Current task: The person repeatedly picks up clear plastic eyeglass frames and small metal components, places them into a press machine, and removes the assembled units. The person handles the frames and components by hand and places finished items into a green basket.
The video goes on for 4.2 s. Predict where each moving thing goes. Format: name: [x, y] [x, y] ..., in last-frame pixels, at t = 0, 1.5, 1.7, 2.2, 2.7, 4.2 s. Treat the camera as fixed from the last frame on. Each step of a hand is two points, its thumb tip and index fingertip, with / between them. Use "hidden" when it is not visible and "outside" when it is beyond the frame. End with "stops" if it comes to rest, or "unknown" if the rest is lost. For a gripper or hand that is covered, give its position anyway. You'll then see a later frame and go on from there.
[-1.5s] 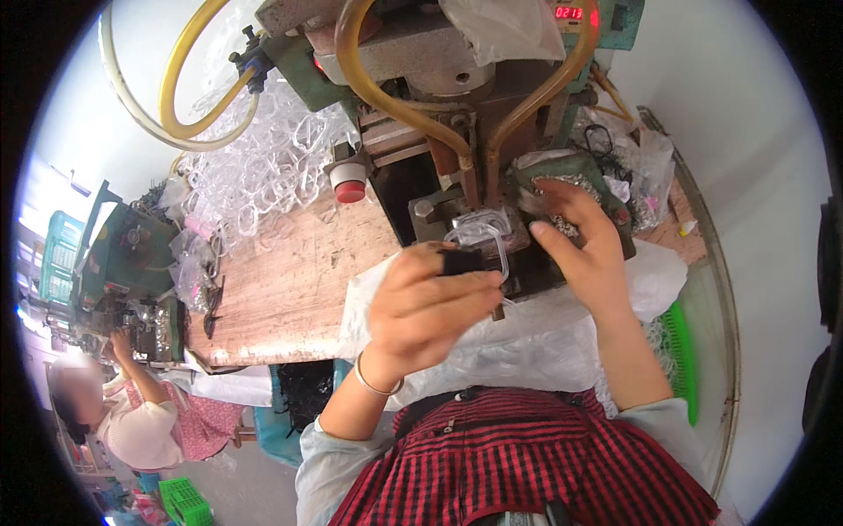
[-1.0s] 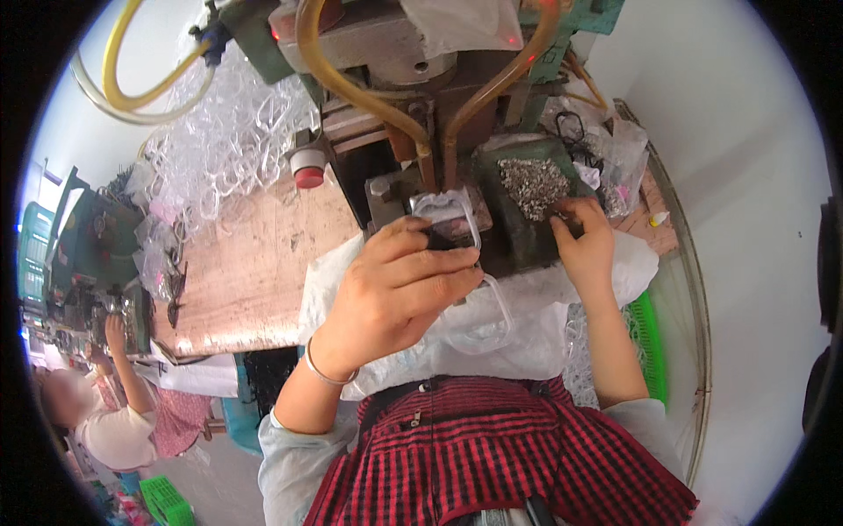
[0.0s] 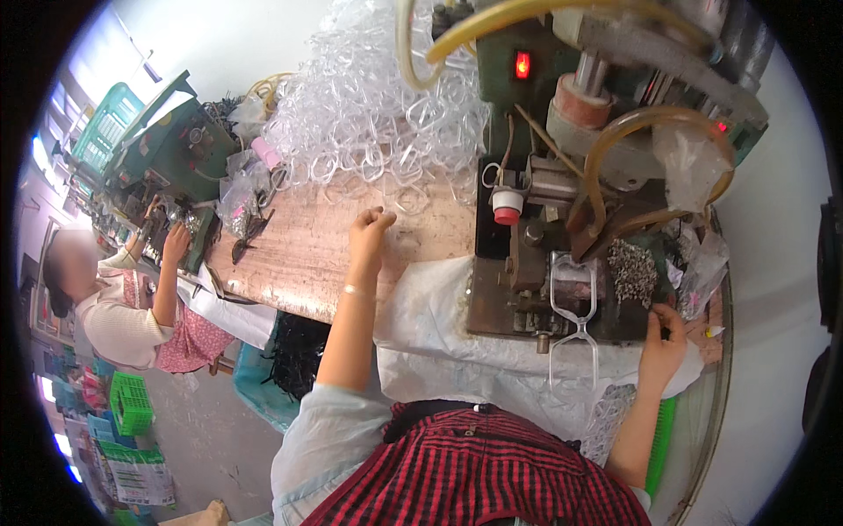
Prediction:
clear plastic eyeglass frame: [395, 204] [566, 320] [562, 324] [569, 326] [569, 326] hidden
clear plastic eyeglass frame: hidden hidden hidden hidden [402, 226] [567, 324]
left hand: [388, 213]/[383, 220] [566, 336]/[583, 327] [566, 339]/[580, 329] [370, 207]/[370, 194] [390, 238]/[393, 227] [579, 312]/[595, 322]
right hand: [651, 315]/[654, 307] [660, 285]/[668, 271] [627, 309]/[632, 303] [643, 295]/[644, 282] [649, 323]/[652, 313] [624, 312]/[631, 305]

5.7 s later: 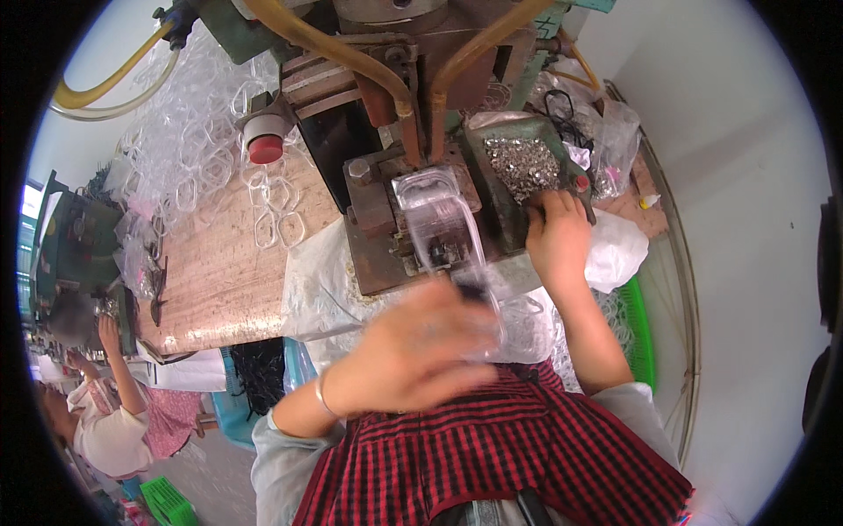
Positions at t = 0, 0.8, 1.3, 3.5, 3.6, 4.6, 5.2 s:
heap of clear eyeglass frames: [184, 138] [184, 138] [184, 138] [184, 138] [184, 138] [184, 138] [200, 103]
left hand: [470, 376]/[476, 350] [271, 167]/[260, 136] [334, 295]/[316, 237] [356, 377]/[353, 365] [352, 372]/[351, 365] [279, 363]/[305, 380] [152, 223]/[146, 209]
right hand: [535, 210]/[541, 197] [429, 184]/[450, 132] [470, 237]/[466, 186] [435, 392]/[427, 405] [435, 394]/[427, 409] [324, 388]/[309, 401] [169, 214]/[162, 204]

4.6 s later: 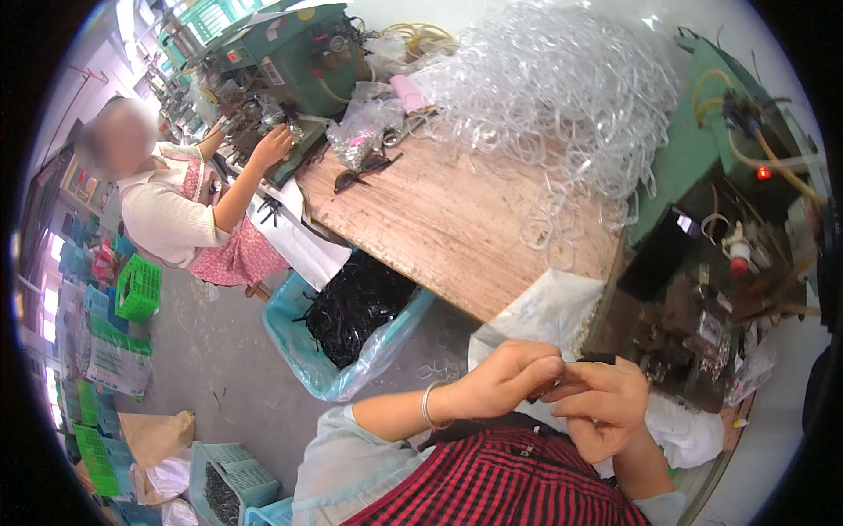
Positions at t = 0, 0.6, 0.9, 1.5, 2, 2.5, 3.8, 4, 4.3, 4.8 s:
clear plastic eyeglass frame: hidden hidden hidden hidden hidden [451, 205] [685, 374] stops
heap of clear eyeglass frames: [553, 105] [551, 86] [566, 98] [539, 107] [553, 111] [554, 116] [597, 138] stops
left hand: [559, 363]/[538, 386] [406, 116]/[412, 101] [429, 129]/[439, 120] [457, 197]/[464, 183] [480, 129]/[467, 123] [429, 191]/[430, 169] [675, 387]/[693, 385] [673, 386]/[695, 384] [675, 385]/[694, 385] [631, 354]/[655, 352]
right hand: [571, 406]/[558, 410] [435, 127]/[432, 112] [460, 141]/[459, 131] [532, 207]/[529, 196] [528, 149]/[517, 106] [583, 150]/[572, 119] [704, 373]/[708, 372] [704, 371]/[708, 369] [740, 360]/[742, 356] [704, 371]/[709, 370]

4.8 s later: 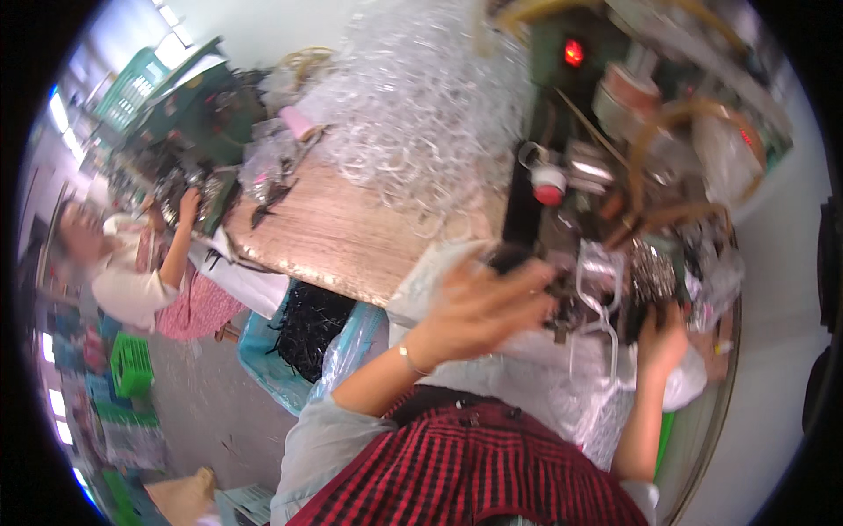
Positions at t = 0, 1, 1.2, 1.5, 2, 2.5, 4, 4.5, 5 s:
clear plastic eyeglass frame: [597, 316] [597, 316] [597, 316] [597, 316] [597, 316] [598, 296] hidden hidden hidden
clear plastic eyeglass frame: hidden hidden hidden hidden [493, 296] [517, 296] [605, 320] stops
left hand: [521, 306]/[541, 299] [438, 146]/[439, 144] [422, 200]/[429, 192] [414, 60]/[417, 75] [553, 299]/[543, 233] [562, 303]/[579, 278] [463, 158]/[452, 166] [422, 144]/[426, 146] [438, 195]/[449, 192]
right hand: [655, 309]/[662, 307] [648, 304]/[666, 284] [617, 253]/[646, 226] [616, 253]/[645, 219] [615, 255]/[641, 225] [611, 297]/[641, 252] [661, 297]/[662, 290] [659, 310]/[662, 305] [617, 256]/[646, 228]

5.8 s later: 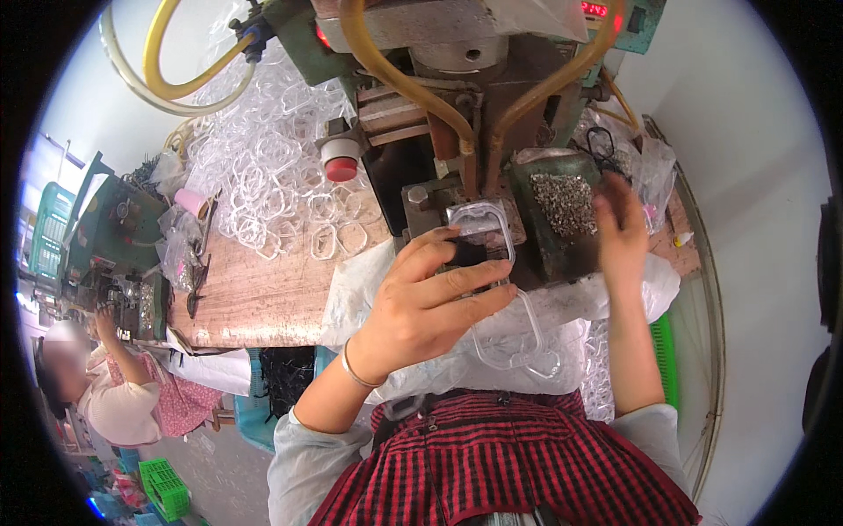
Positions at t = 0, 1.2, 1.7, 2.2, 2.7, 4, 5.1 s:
clear plastic eyeglass frame: hidden hidden hidden [375, 310] [286, 260] [316, 189] [494, 283]
left hand: [478, 306]/[504, 292] [317, 218]/[318, 216] [291, 197]/[299, 188] [356, 334]/[365, 327] [283, 285]/[297, 260] [323, 203]/[322, 182] [490, 307]/[508, 295]
right hand: [599, 201]/[608, 179] [589, 237]/[590, 228] [592, 239]/[596, 236] [587, 247]/[589, 239] [586, 227]/[590, 221] [476, 209]/[496, 159] [580, 245]/[587, 235]

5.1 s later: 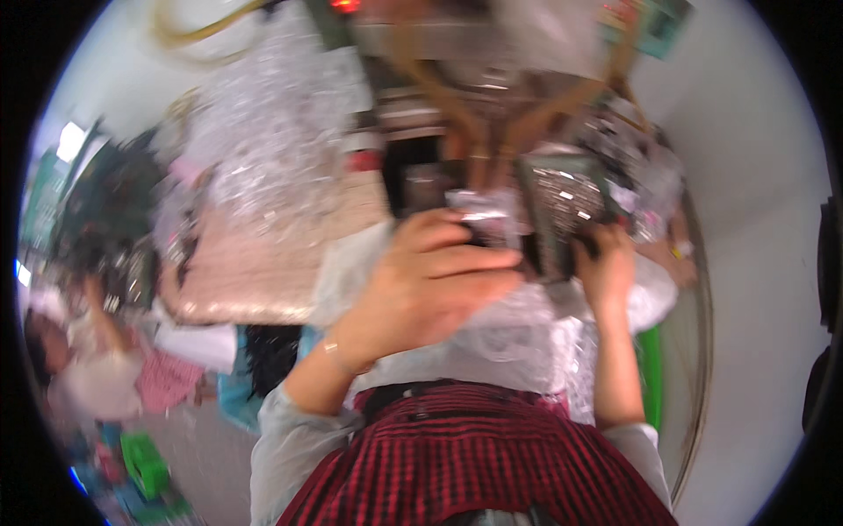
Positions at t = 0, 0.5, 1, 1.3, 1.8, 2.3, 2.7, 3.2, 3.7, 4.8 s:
clear plastic eyeglass frame: hidden hidden hidden hidden hidden hidden [266, 203] [459, 327] [501, 263] [530, 270]
left hand: [489, 295]/[510, 284] [250, 208]/[247, 203] [268, 150]/[255, 141] [253, 133]/[243, 133] [217, 86]/[210, 94] [249, 84]/[247, 93] [268, 128]/[329, 121] [495, 309]/[512, 325] [516, 249]/[534, 271] [287, 198]/[297, 196]
right hand: [581, 245]/[589, 236] [587, 220]/[586, 209] [588, 254]/[589, 244] [501, 198]/[529, 156] [479, 194]/[497, 145] [500, 187]/[501, 173] [487, 196]/[509, 147] [582, 241]/[593, 227] [605, 200]/[608, 200] [615, 257]/[617, 249]

